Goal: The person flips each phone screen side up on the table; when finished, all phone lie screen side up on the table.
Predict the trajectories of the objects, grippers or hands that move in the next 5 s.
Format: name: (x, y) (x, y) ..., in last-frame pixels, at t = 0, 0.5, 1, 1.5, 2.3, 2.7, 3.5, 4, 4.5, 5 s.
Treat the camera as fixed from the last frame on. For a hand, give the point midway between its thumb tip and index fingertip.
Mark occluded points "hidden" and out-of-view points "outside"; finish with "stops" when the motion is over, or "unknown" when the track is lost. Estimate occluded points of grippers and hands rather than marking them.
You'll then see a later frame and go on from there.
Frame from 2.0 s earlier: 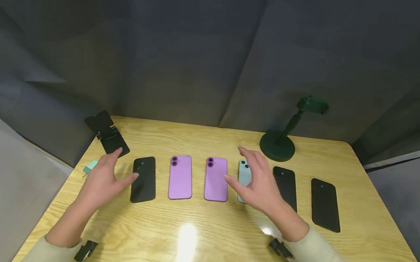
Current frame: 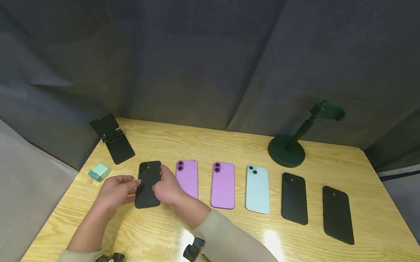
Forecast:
black phone: (148, 185) (146, 183) (146, 184) (141, 181) (143, 178) (141, 176) (147, 179) (144, 184) stops
right hand: (164, 176) (168, 173) (165, 174) (161, 177) (145, 174) (147, 170) (168, 174) (163, 179) stops

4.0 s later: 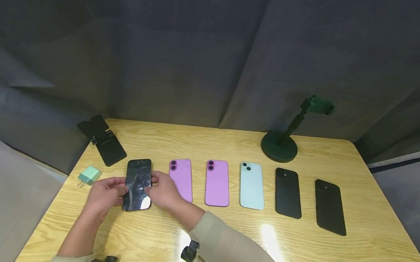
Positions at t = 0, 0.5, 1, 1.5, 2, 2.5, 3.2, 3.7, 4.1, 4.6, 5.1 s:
left hand: (135, 183) (135, 185) (136, 185) (136, 182) (167, 176) (176, 175) (178, 173) (178, 177) (176, 174) (180, 171) (183, 169)
right hand: (156, 179) (156, 181) (158, 180) (166, 176) (191, 167) (195, 171) (196, 173) (197, 171) (196, 171) (190, 169) (185, 163)

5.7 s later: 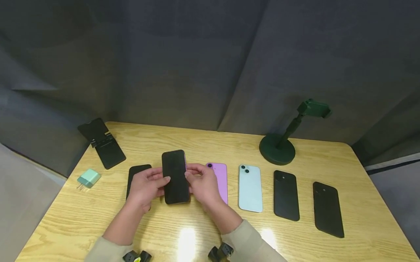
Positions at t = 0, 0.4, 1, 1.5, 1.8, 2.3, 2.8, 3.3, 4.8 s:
left hand: (176, 172) (172, 172) (173, 175) (173, 175) (175, 175) (199, 177) (213, 176) (210, 175) (222, 175)
right hand: (191, 169) (194, 173) (199, 178) (201, 180) (199, 178) (215, 180) (234, 177) (232, 174) (227, 170)

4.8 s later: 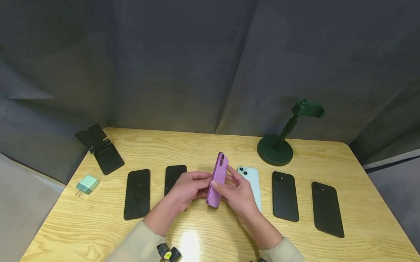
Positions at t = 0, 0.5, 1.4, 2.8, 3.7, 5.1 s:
left hand: (220, 177) (220, 177) (213, 181) (209, 179) (248, 183) (251, 176)
right hand: (225, 172) (226, 170) (234, 178) (231, 179) (264, 182) (261, 180)

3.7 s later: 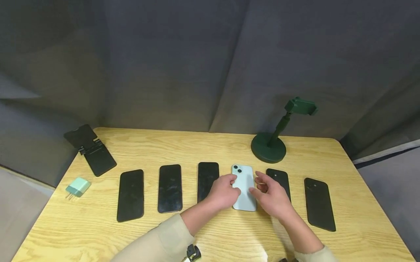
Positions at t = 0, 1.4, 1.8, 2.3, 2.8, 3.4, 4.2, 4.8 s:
light blue phone: (244, 188) (247, 183) (255, 183) (252, 183) (252, 187) (247, 187) stops
left hand: (243, 181) (246, 174) (257, 175) (254, 175) (248, 174) (243, 176) (243, 179) (261, 181)
right hand: (258, 179) (256, 178) (259, 169) (264, 172) (268, 177) (266, 179) (263, 182) (285, 184)

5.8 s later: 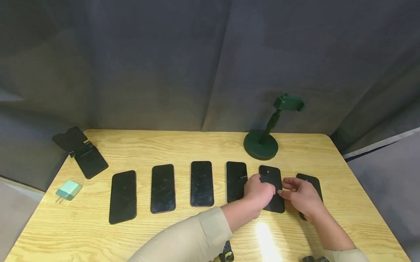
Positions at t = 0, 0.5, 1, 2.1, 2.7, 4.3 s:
black phone: (272, 189) (273, 186) (275, 184) (275, 179) (275, 184) (274, 190)
left hand: (271, 181) (268, 177) (274, 179) (277, 172) (271, 172) (271, 183)
right hand: (285, 184) (284, 184) (284, 179) (283, 170) (291, 178) (289, 186)

